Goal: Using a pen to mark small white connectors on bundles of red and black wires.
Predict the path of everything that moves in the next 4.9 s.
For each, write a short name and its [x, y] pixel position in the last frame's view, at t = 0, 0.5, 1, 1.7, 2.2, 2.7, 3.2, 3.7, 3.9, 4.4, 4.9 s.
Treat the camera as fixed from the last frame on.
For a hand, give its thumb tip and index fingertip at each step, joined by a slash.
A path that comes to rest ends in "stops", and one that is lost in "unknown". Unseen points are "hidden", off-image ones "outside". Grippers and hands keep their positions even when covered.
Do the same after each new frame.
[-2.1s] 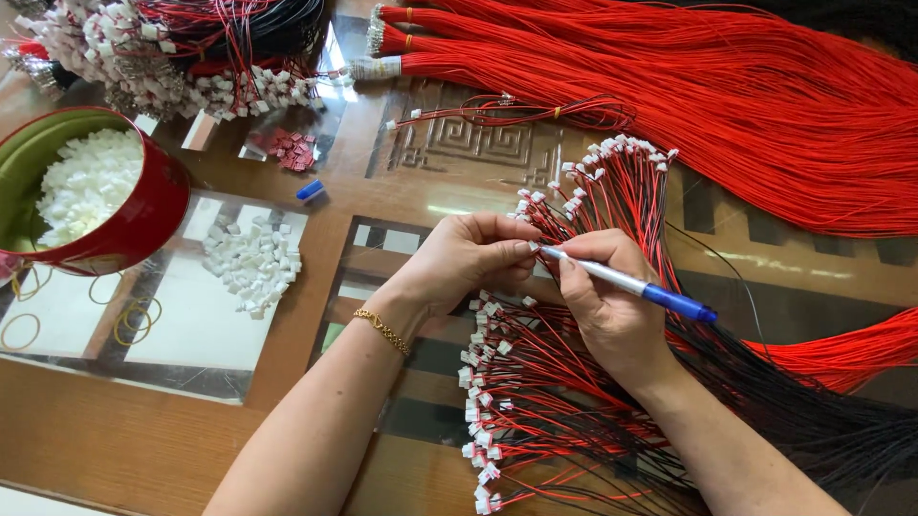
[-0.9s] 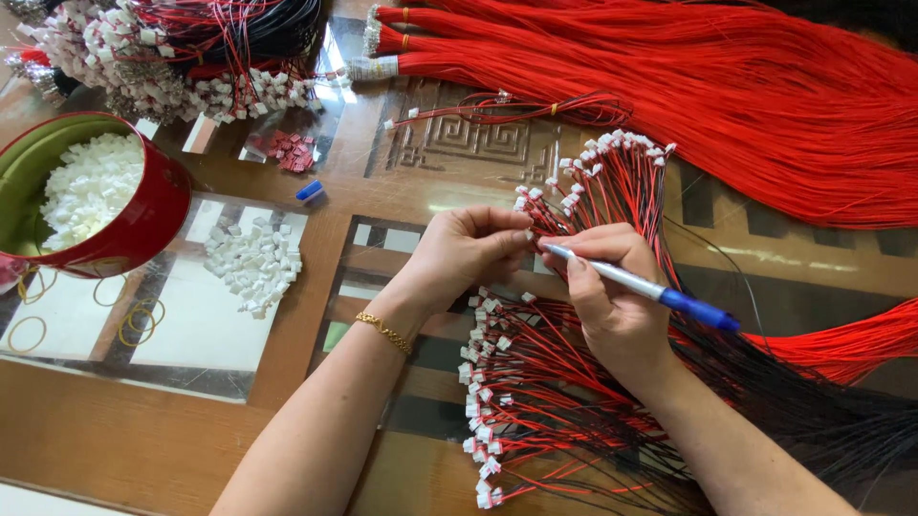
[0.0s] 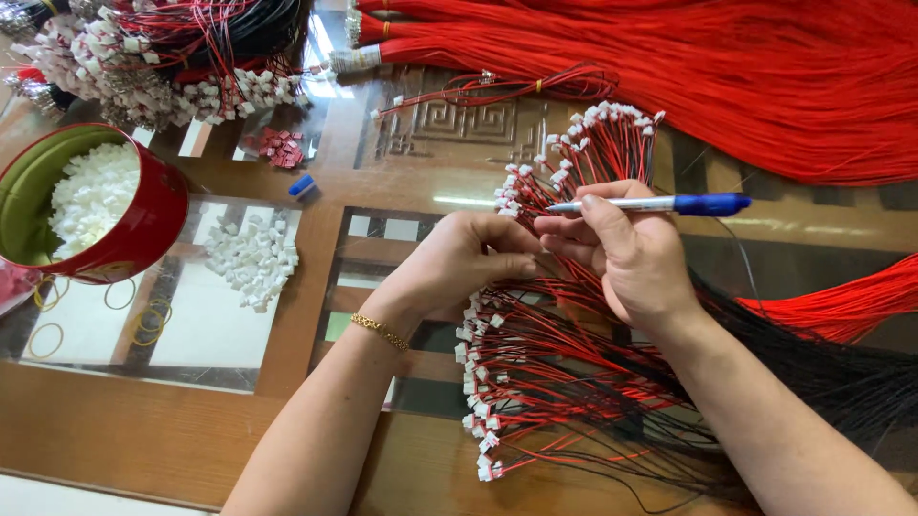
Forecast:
blue and white marker pen: [648, 205] [639, 257] [631, 268] [627, 268] [644, 281] [634, 255] [637, 265] [620, 273] [626, 269] [622, 271] [617, 272]
red-black wire with white connector: [542, 259] [532, 240] [531, 240] [531, 239] [529, 234] [541, 240] [530, 242] hidden hidden hidden hidden
red-black wire with white connector: hidden hidden hidden hidden hidden hidden [526, 223] [521, 243] [521, 232] stops
left hand: [537, 276]/[539, 258] [525, 248]/[531, 224] [525, 247]/[530, 226] [529, 248]/[531, 228] [525, 240]/[530, 221] [481, 261]/[487, 256] [502, 233]/[515, 225] [516, 226]/[517, 214] [512, 232]/[523, 220] [518, 237]/[524, 222] [522, 242]/[525, 224]
right hand: [586, 196]/[582, 193] [562, 247]/[565, 238] [564, 251]/[571, 245] [560, 248]/[566, 246] [567, 247]/[572, 248] [566, 238]/[570, 232] [568, 244]/[568, 240] [563, 255]/[564, 247] [565, 247]/[567, 241] [560, 249]/[563, 244] [556, 249]/[559, 246]

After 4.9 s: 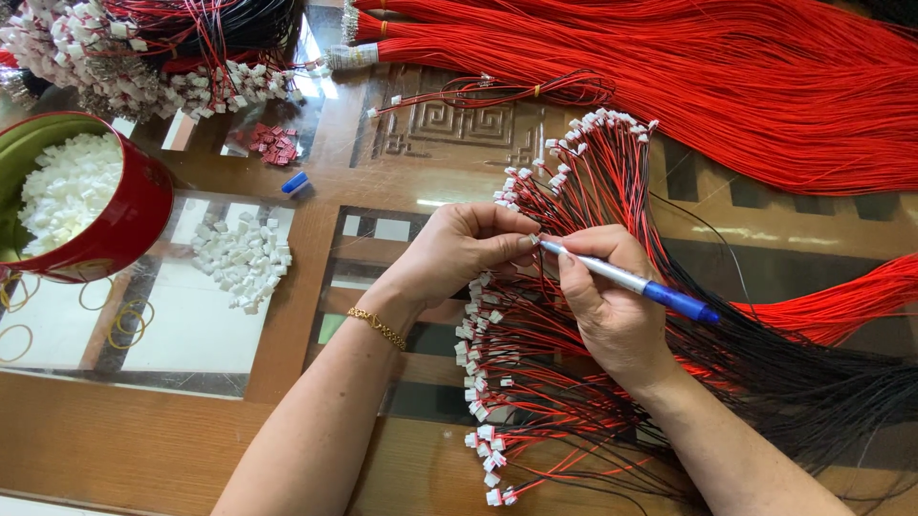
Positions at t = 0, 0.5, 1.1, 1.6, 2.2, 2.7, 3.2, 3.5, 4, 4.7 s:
blue and white marker pen: [628, 281] [629, 282] [624, 265] [639, 252] [663, 221] [638, 225] [655, 239] [633, 243] [624, 251] [619, 254]
red-black wire with white connector: [534, 239] [535, 241] [512, 215] hidden hidden hidden hidden hidden hidden hidden
red-black wire with white connector: hidden hidden hidden hidden hidden [495, 285] [542, 218] [524, 213] [529, 217] [530, 219]
left hand: [531, 247]/[532, 229] [530, 248]/[532, 230] [509, 234]/[505, 213] [505, 291]/[497, 282] [477, 357]/[464, 358] [486, 288]/[486, 273] [519, 234]/[524, 212] [517, 216]/[522, 200] [521, 220]/[526, 206] [523, 220]/[526, 206]
right hand: [567, 256]/[569, 252] [564, 256]/[567, 252] [564, 257]/[563, 245] [579, 234]/[575, 225] [609, 205]/[608, 202] [577, 222]/[577, 212] [586, 225]/[588, 215] [563, 228]/[568, 218] [559, 229]/[564, 223] [555, 231]/[560, 229]

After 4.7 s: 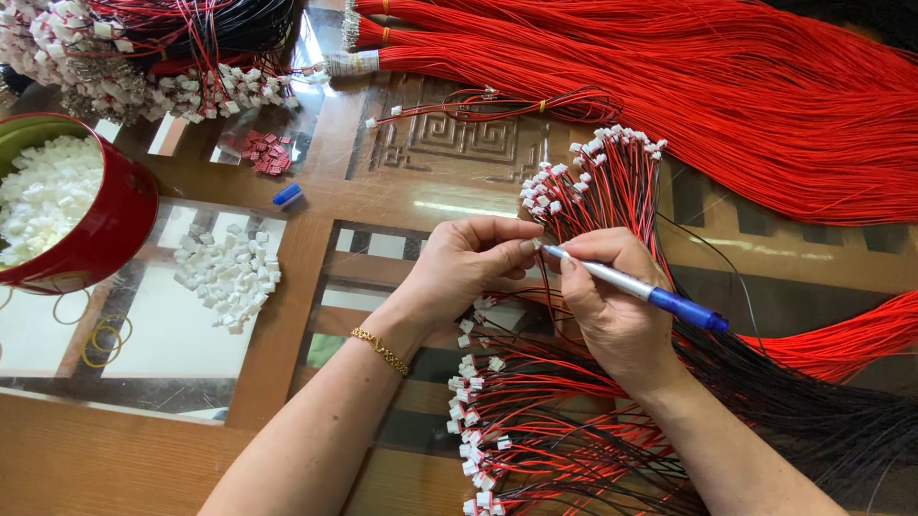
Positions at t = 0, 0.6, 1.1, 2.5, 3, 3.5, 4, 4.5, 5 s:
blue and white marker pen: [634, 287] [625, 278] [641, 265] [630, 296] [628, 296] [647, 307] [630, 272] [640, 290] [637, 297]
red-black wire with white connector: [538, 244] [528, 226] [537, 225] hidden hidden hidden hidden hidden hidden
red-black wire with white connector: hidden hidden [500, 296] [529, 256] [529, 257] [522, 229] [513, 236] hidden hidden
red-black wire with white connector: hidden hidden hidden hidden hidden hidden [510, 283] [527, 250] [530, 252]
left hand: [531, 244]/[534, 228] [531, 230]/[528, 206] [490, 295]/[497, 285] [525, 261]/[527, 242] [525, 263]/[527, 244] [515, 254]/[519, 236] [510, 297]/[504, 283] [532, 264]/[532, 231] [531, 264]/[528, 241]

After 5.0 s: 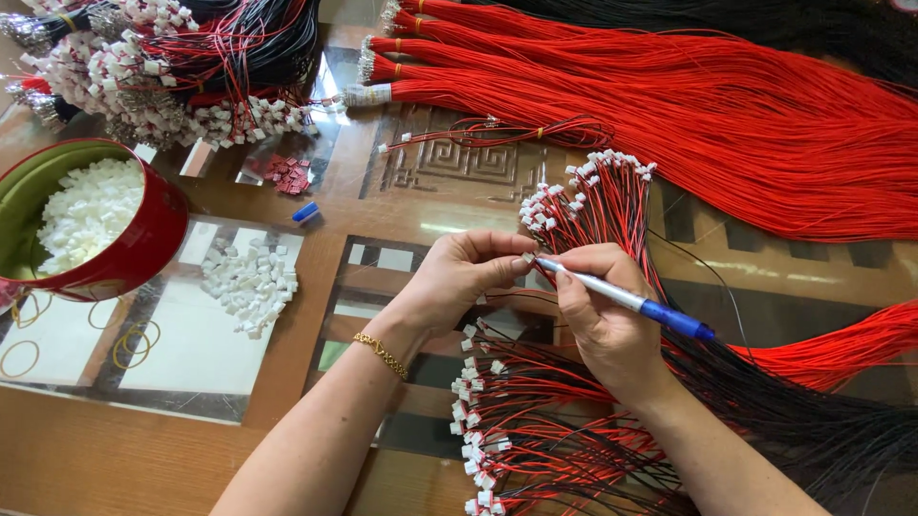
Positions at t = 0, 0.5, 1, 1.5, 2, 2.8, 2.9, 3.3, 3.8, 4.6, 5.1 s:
blue and white marker pen: [624, 297] [625, 298] [639, 300] [620, 271] [631, 293] [625, 298] [623, 298] [622, 299] [630, 306] [643, 277] [621, 289]
red-black wire with white connector: [480, 300] [480, 300] [480, 300] [495, 290] [525, 255] [531, 258] [531, 258] [532, 259] [523, 237] hidden hidden
left hand: [528, 269]/[526, 248] [527, 271]/[528, 250] [521, 262]/[520, 243] [500, 305]/[490, 289] [517, 259]/[531, 241] [525, 263]/[531, 249] [525, 263]/[531, 249] [527, 266]/[533, 250] [512, 248]/[514, 235] [519, 278]/[526, 272] [517, 265]/[527, 252]
right hand: [560, 274]/[561, 268] [560, 271]/[564, 268] [573, 269]/[576, 268] [561, 259]/[563, 251] [564, 270]/[567, 265] [559, 272]/[565, 267] [557, 273]/[561, 268] [558, 272]/[562, 268] [558, 282]/[558, 275] [579, 257]/[575, 252] [559, 277]/[563, 268]

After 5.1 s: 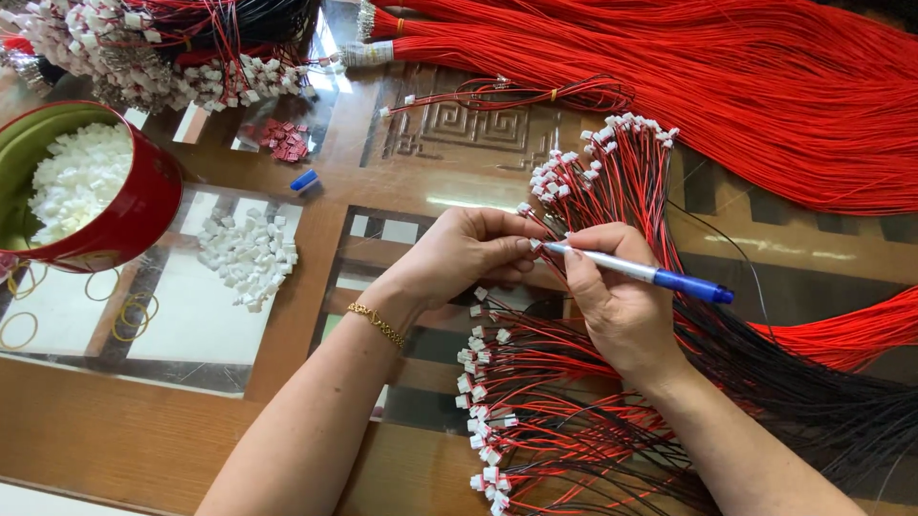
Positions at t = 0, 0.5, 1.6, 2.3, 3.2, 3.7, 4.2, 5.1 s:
left hand: [527, 245]/[537, 231] [532, 248]/[540, 235] [530, 247]/[535, 230] [519, 259]/[526, 251] [526, 248]/[533, 230] [529, 252]/[535, 239] [529, 252]/[537, 239] [493, 307]/[495, 291]

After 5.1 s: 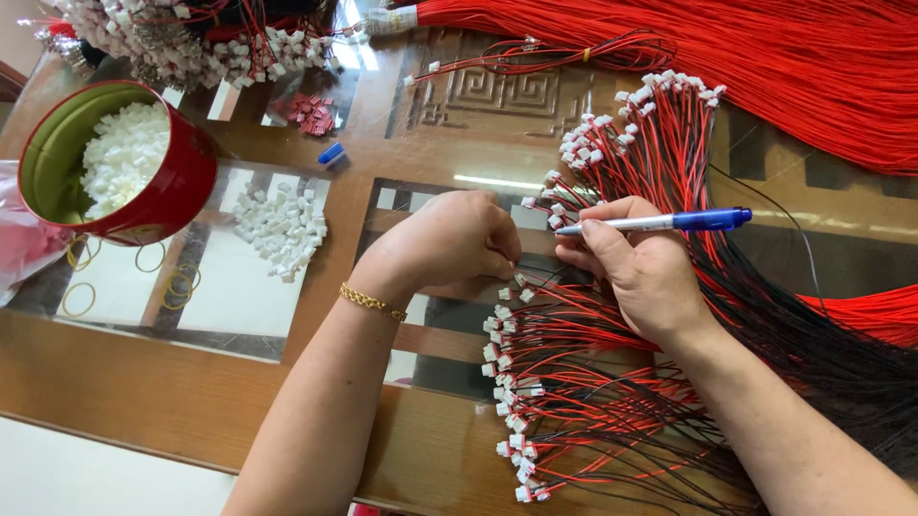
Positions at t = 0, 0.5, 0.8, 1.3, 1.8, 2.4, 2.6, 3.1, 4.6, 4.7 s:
blue and white marker pen: [653, 224] [657, 245] [651, 247] [649, 247] [649, 246] [653, 220] [658, 217] [660, 216] [639, 251] [641, 249]
red-black wire with white connector: [518, 277] [546, 209] [547, 214] [547, 217] [546, 217] hidden hidden hidden hidden hidden
red-black wire with white connector: hidden hidden hidden hidden hidden [523, 273] [525, 270] [523, 270] [541, 230] [542, 230]
left hand: [507, 278]/[509, 263] [546, 214]/[556, 194] [546, 219]/[551, 200] [546, 224]/[551, 205] [546, 225]/[550, 205] [512, 284]/[518, 267] [513, 277]/[523, 266] [513, 284]/[516, 268] [537, 235]/[545, 220] [538, 236]/[546, 220]
right hand: [583, 223]/[583, 215] [586, 228]/[587, 218] [582, 231]/[586, 223] [581, 231]/[585, 224] [580, 231]/[585, 225] [584, 219]/[583, 211] [590, 215]/[589, 206] [592, 213]/[591, 205] [571, 234]/[572, 228] [570, 234]/[572, 230]

